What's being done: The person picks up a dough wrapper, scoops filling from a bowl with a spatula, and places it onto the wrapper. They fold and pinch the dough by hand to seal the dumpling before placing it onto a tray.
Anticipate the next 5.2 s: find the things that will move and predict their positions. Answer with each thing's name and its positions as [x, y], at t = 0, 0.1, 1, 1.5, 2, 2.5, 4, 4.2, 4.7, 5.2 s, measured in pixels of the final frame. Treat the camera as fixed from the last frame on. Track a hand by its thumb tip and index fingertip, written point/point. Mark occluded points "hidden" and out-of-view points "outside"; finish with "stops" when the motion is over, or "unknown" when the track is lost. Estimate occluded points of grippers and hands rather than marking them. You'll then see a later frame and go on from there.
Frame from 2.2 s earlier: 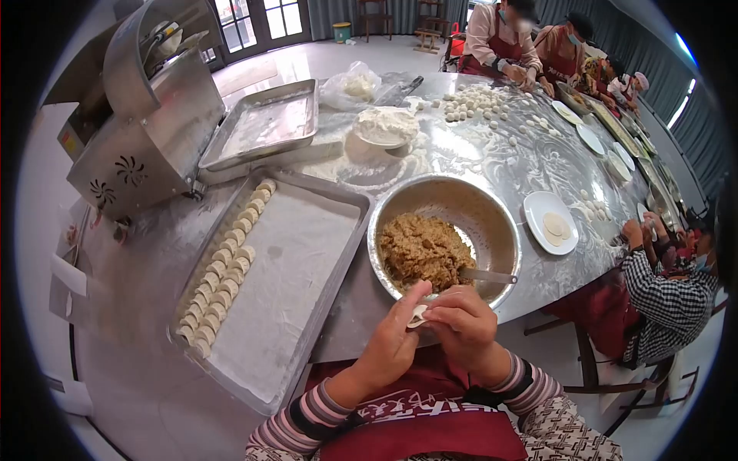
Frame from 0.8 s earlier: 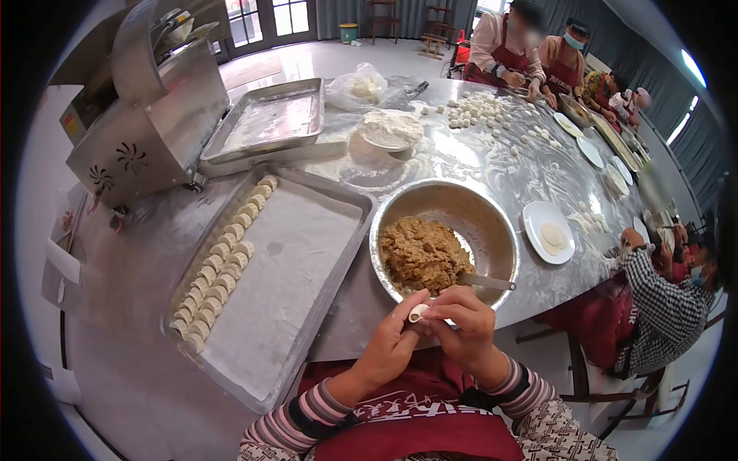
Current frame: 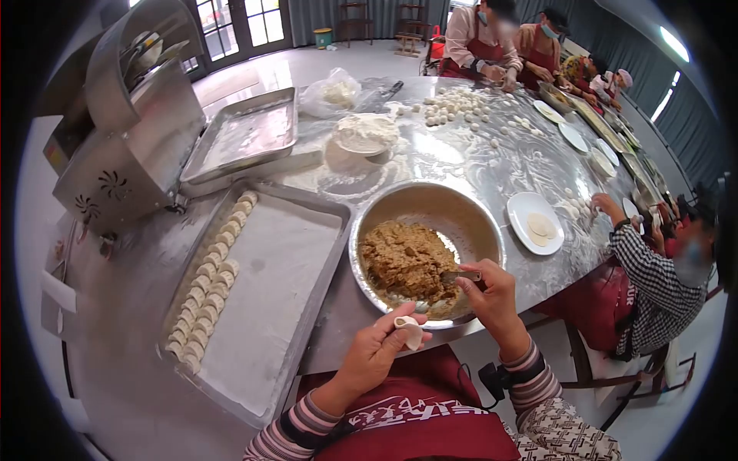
filled dumpling: [409, 332] [410, 333] [407, 335] [402, 334] [405, 331] [410, 326] hidden [401, 331] [388, 338] [385, 332]
metal filling spatula: [464, 277] [460, 275] [456, 319] [444, 309] [463, 281] [450, 293] stops
left hand: [404, 329]/[411, 304] [405, 330]/[414, 304] [400, 331]/[407, 303] [395, 328]/[406, 308] [400, 331]/[410, 303] [407, 335]/[413, 300] [412, 346]/[416, 327] [408, 338]/[410, 316] [400, 338]/[400, 314] [395, 333]/[388, 302]
right hand: [461, 279]/[465, 269] [458, 280]/[460, 272] [488, 320]/[481, 312] [481, 293]/[468, 294] [467, 290]/[464, 279] [411, 341]/[419, 313] [390, 347]/[382, 340] [390, 351]/[374, 326] [382, 347]/[369, 334] [379, 346]/[370, 329]

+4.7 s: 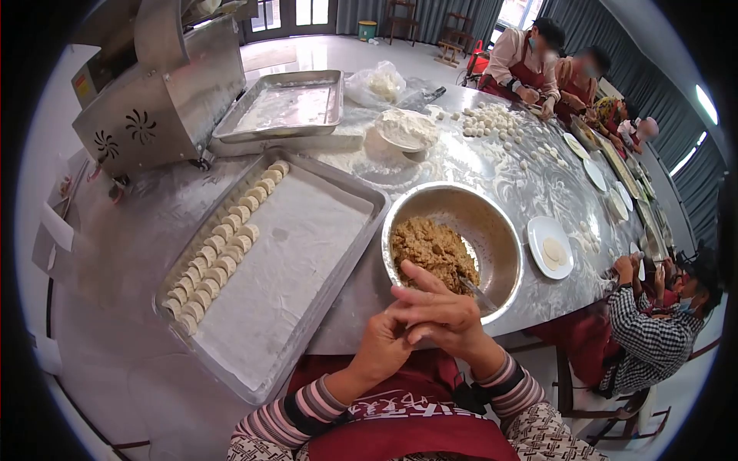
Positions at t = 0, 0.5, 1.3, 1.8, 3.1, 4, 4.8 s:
filled dumpling: [415, 327] [414, 320] [407, 311] [404, 311] [414, 305] hidden hidden
left hand: [424, 329]/[429, 306] [421, 323]/[421, 292] [423, 321]/[424, 293] [423, 315]/[421, 287] [387, 284]/[426, 282] [386, 271]/[431, 286] [346, 270]/[395, 277]
right hand: [409, 335]/[400, 319] [408, 333]/[403, 315] [409, 325]/[409, 309] [407, 319]/[407, 297] [422, 307]/[421, 287] [410, 329]/[404, 316] [373, 338]/[374, 334]

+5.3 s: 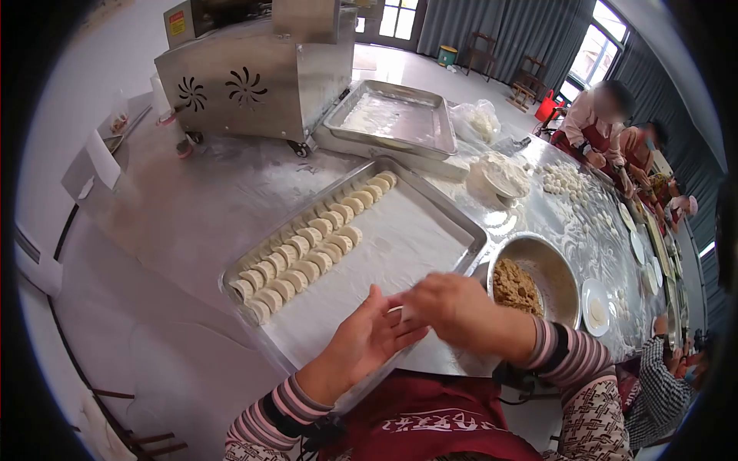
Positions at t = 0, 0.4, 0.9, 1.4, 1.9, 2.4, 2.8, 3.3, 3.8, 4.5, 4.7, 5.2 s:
filled dumpling: hidden [375, 222] [359, 225] [368, 218] stops
round dough wrapper: hidden hidden hidden hidden hidden hidden [606, 311] [595, 310] [591, 310] [608, 289] [567, 327] [492, 332]
lined metal tray of dumplings: [355, 271] [355, 271] [355, 271] [355, 271] [363, 269] [366, 262] [385, 253] [423, 245] [437, 247] [429, 260] stops
left hand: [376, 284]/[421, 299] [346, 311]/[356, 304] [352, 319]/[360, 310] [353, 320]/[361, 312] [420, 373]/[418, 339] [379, 362]/[399, 340] [411, 354]/[419, 330] [457, 348]/[469, 331] [467, 347]/[482, 333] [532, 337]/[552, 313] [551, 332]/[566, 304] [492, 326]/[490, 326]
right hand: [423, 318]/[406, 296] [375, 222]/[377, 217] [366, 223]/[364, 220] [378, 216]/[379, 206] [591, 286]/[593, 270] [601, 354]/[602, 350] [602, 332]/[606, 328] [597, 310]/[600, 312] [597, 310]/[598, 311] [604, 288]/[606, 287] [568, 326]/[571, 321] [568, 363]/[583, 336]

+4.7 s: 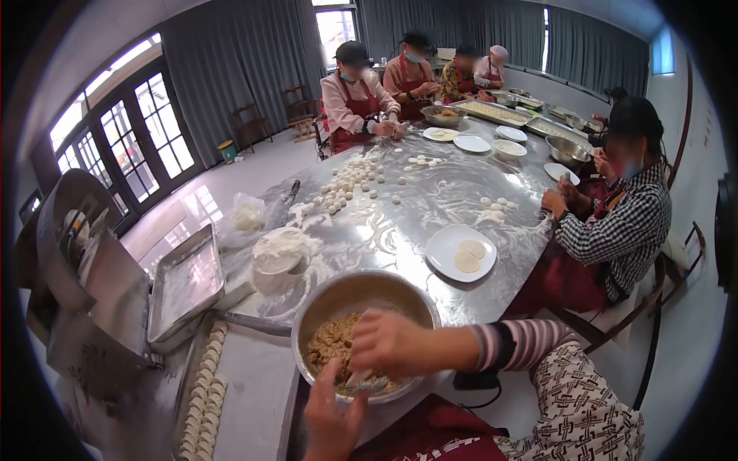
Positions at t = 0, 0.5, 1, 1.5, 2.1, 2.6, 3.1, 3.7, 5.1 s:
metal filling spatula: [403, 360] [403, 360] [386, 350] [414, 367] [390, 360] [394, 373] [376, 360] [368, 387] [393, 321]
round dough wrapper: [360, 378] [313, 421] [328, 427] [329, 423] [313, 416] [311, 407] [298, 409] [333, 386] [339, 391]
left hand: [356, 388]/[336, 363] [309, 417]/[317, 412] [323, 418]/[329, 411] [320, 417]/[331, 410] [296, 409]/[310, 400] [297, 402]/[308, 392] [286, 406]/[294, 395] [302, 380]/[330, 367] [303, 381]/[344, 371]
right hand: [370, 367]/[364, 366] [423, 380]/[415, 345] [393, 356]/[389, 351] [408, 369]/[404, 366] [396, 343]/[394, 348] [400, 363]/[397, 363] [383, 343]/[380, 347] [392, 397]/[385, 395] [408, 302]/[404, 307]

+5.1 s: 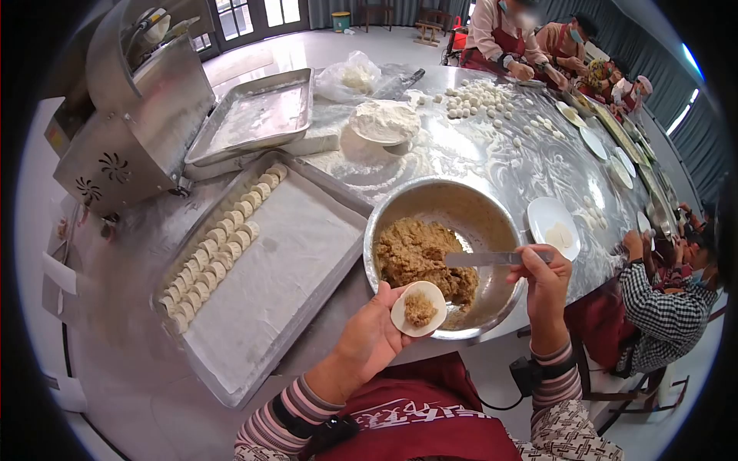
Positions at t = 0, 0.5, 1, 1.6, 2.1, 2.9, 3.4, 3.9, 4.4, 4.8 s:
metal filling spatula: [494, 258] [475, 291] [474, 293] [471, 294] [478, 296] [463, 300] [477, 284] [477, 288] [487, 302] [487, 302]
round dough wrapper: [419, 309] [421, 313] [419, 312] [415, 309] [409, 309] [422, 312] [414, 315] [413, 317] [415, 334] [411, 331]
left hand: [381, 278]/[425, 285] [385, 283]/[430, 290] [382, 283]/[427, 290] [379, 283]/[426, 284] [376, 286]/[419, 284] [384, 282]/[432, 290] [372, 285]/[422, 291] [366, 290]/[416, 291] [383, 310]/[424, 307] [417, 347]/[415, 312]
right hand: [530, 249]/[521, 250] [513, 275]/[505, 277] [516, 271]/[508, 275] [514, 278]/[505, 278] [514, 288]/[508, 287] [502, 275]/[495, 279] [517, 262]/[509, 266] [483, 288]/[489, 280] [436, 352]/[434, 347] [440, 329]/[455, 299]

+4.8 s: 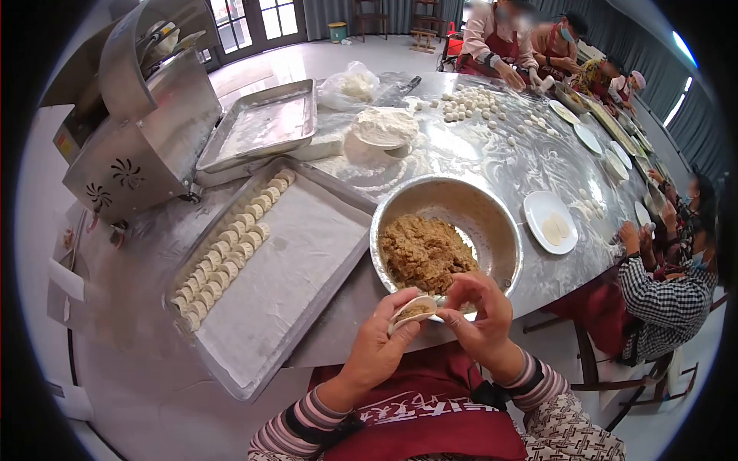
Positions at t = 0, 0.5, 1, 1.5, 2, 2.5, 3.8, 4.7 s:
right hand: [443, 307]/[454, 278] [437, 317]/[440, 299] [436, 318]/[438, 311] [433, 315]/[436, 304] [436, 313]/[441, 300] [433, 315]/[440, 305] [433, 317]/[433, 303] [431, 312]/[433, 298]

